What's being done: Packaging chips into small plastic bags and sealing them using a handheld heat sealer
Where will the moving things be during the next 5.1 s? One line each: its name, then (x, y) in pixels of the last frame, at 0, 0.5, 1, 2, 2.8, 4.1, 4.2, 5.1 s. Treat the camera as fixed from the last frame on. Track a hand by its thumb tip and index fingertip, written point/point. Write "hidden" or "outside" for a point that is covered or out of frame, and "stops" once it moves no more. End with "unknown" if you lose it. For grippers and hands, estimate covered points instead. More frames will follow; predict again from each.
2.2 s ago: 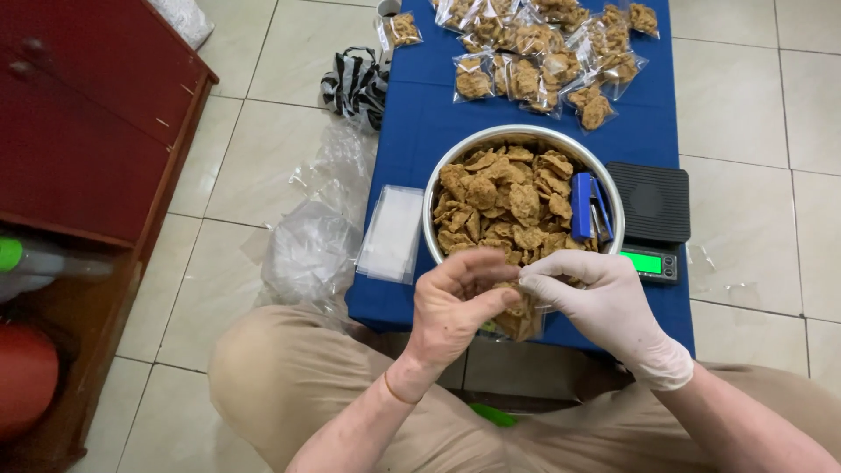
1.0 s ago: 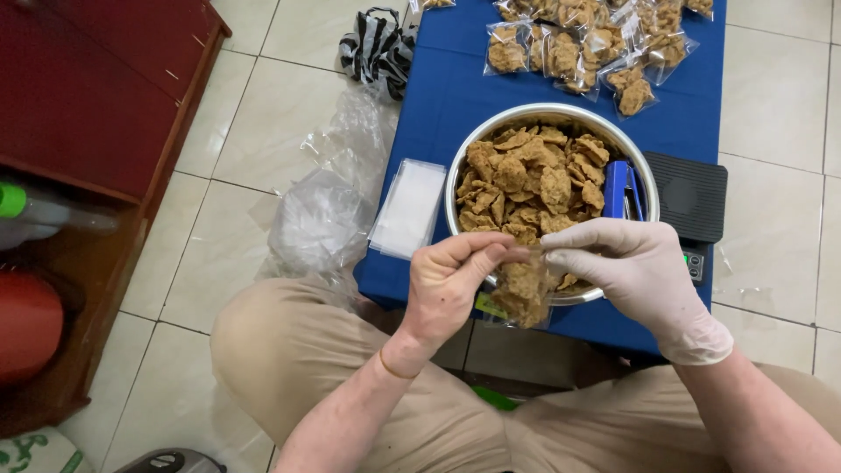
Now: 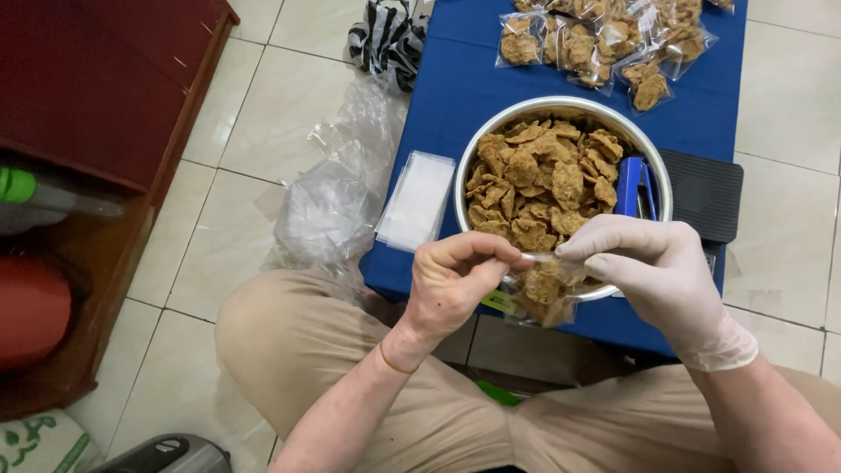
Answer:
small clear bag of chips: (544, 288) (541, 277) (541, 278) (547, 273) (556, 268) (542, 269) (539, 275) (489, 262)
left hand: (509, 257)/(521, 257) (520, 261)/(521, 256) (522, 261)/(520, 243) (517, 252)/(529, 254) (511, 254)/(527, 257) (513, 251)/(522, 252) (517, 253)/(526, 256) (464, 238)/(474, 240)
right hand: (584, 260)/(567, 254) (570, 262)/(564, 244) (565, 261)/(551, 251) (572, 246)/(571, 250) (577, 244)/(579, 228) (577, 235)/(560, 224) (547, 256)/(549, 263) (780, 202)/(785, 181)

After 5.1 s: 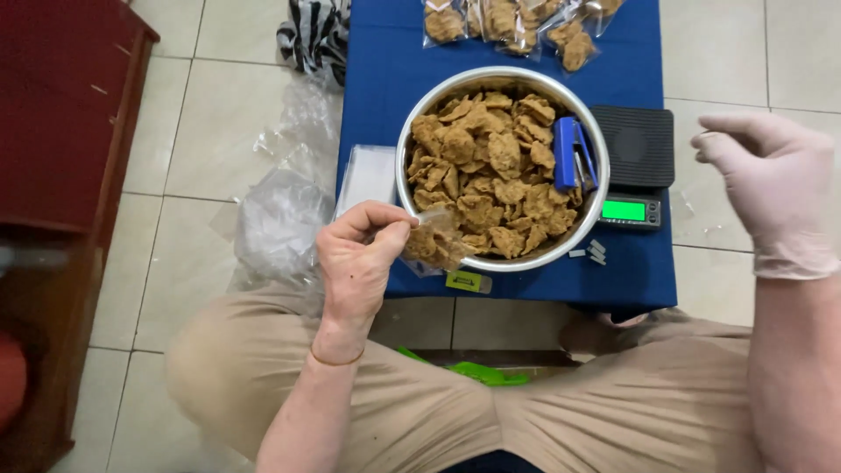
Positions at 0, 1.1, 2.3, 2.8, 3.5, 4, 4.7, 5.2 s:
small clear bag of chips: (432, 243) (440, 247) (482, 256) (473, 264) (472, 262) (479, 256) (479, 261) (486, 265)
blue stapler-style sealer: (570, 154) (518, 166) (527, 171) (506, 190) (513, 185) (520, 178) (515, 183) (507, 185)
left hand: (404, 224)/(413, 224) (413, 227)/(423, 222) (467, 241)/(474, 242) (467, 234)/(475, 230) (464, 231)/(475, 232) (463, 221)/(466, 224) (464, 223)/(470, 228) (475, 226)/(479, 230)
right hand: (701, 138)/(702, 117) (522, 201)/(522, 132) (519, 194)/(500, 172) (493, 227)/(488, 197) (493, 218)/(494, 194) (497, 208)/(500, 190) (495, 214)/(495, 189) (490, 216)/(489, 193)

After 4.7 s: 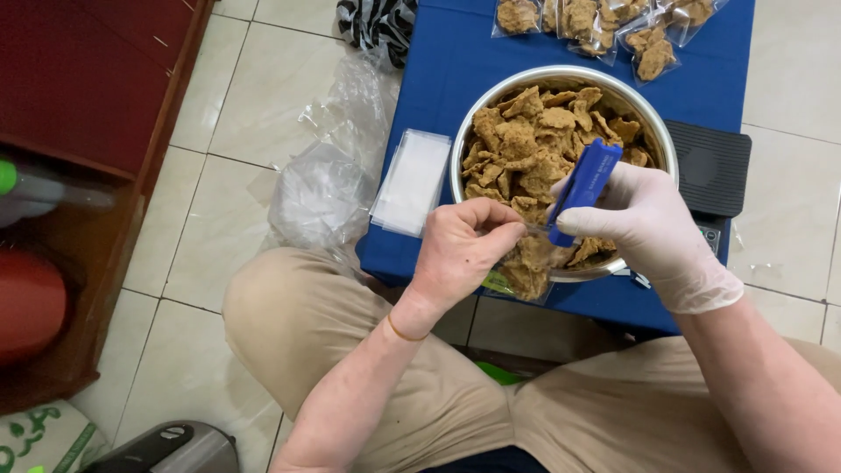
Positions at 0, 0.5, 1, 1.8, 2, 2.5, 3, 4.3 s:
small clear bag of chips: (528, 265) (534, 271) (532, 272) (538, 259) (540, 255) (537, 240) (555, 244) (514, 213)
blue stapler-style sealer: (583, 192) (574, 193) (571, 194) (614, 170) (610, 176) (622, 172) stops
left hand: (519, 225)/(524, 231) (529, 229)/(532, 234) (528, 232)/(531, 235) (520, 226)/(522, 226) (514, 226)/(527, 210) (507, 214)/(517, 201) (539, 227)/(543, 220) (516, 233)/(508, 193)
right hand: (555, 220)/(556, 194) (549, 221)/(548, 197) (546, 223)/(544, 199) (586, 201)/(592, 157) (587, 210)/(615, 169) (544, 238)/(550, 217) (562, 227)/(568, 233) (618, 241)/(605, 233)

